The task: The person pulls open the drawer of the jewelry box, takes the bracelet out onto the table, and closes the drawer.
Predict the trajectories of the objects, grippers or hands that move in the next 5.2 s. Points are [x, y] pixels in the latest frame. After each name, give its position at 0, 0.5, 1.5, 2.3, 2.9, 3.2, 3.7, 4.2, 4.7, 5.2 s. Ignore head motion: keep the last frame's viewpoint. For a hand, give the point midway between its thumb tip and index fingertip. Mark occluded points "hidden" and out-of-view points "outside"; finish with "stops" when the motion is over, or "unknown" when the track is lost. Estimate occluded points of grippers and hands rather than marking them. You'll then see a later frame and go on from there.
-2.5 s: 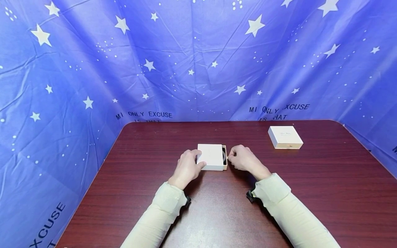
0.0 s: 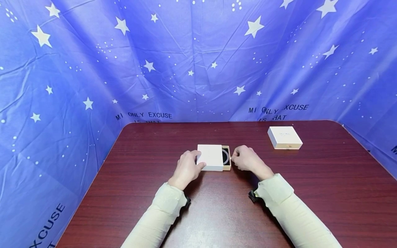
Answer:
right hand: [240, 160] [241, 160] [242, 160] [244, 160] [245, 160] [246, 160] [247, 160] stops

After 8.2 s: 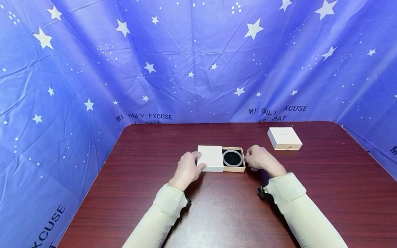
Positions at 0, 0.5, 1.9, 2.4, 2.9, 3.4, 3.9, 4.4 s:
right hand: [253, 161] [253, 161] [254, 155] [249, 150] [242, 150] [238, 152] [235, 155] [234, 156]

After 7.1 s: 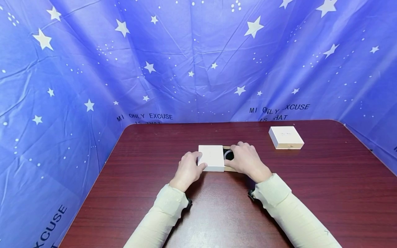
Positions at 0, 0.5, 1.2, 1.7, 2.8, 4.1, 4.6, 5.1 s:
pale bangle bracelet: [233, 158] [233, 157] [234, 156] [235, 156] [239, 155] [247, 155] [252, 155] [255, 154]
right hand: [232, 157] [234, 157] [235, 157] [237, 155] [242, 154] [251, 153] [255, 153] [257, 153]

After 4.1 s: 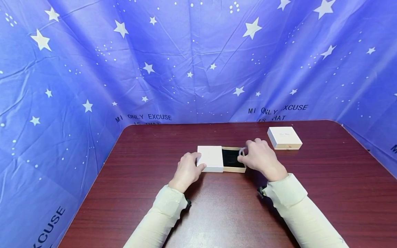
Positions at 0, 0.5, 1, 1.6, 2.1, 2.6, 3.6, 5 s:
pale bangle bracelet: [246, 155] [250, 155] [253, 155] [256, 156] [256, 157] [257, 158] stops
right hand: [250, 153] [254, 153] [256, 154] [258, 156] [258, 157] [258, 158] [258, 160] [259, 162]

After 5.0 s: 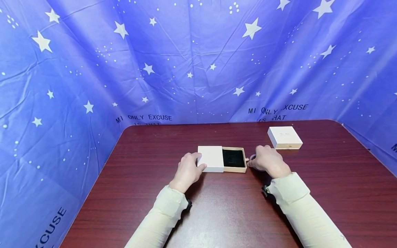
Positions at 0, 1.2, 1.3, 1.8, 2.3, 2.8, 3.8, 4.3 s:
right hand: [259, 162] [257, 152] [257, 152] [254, 152] [253, 155] stops

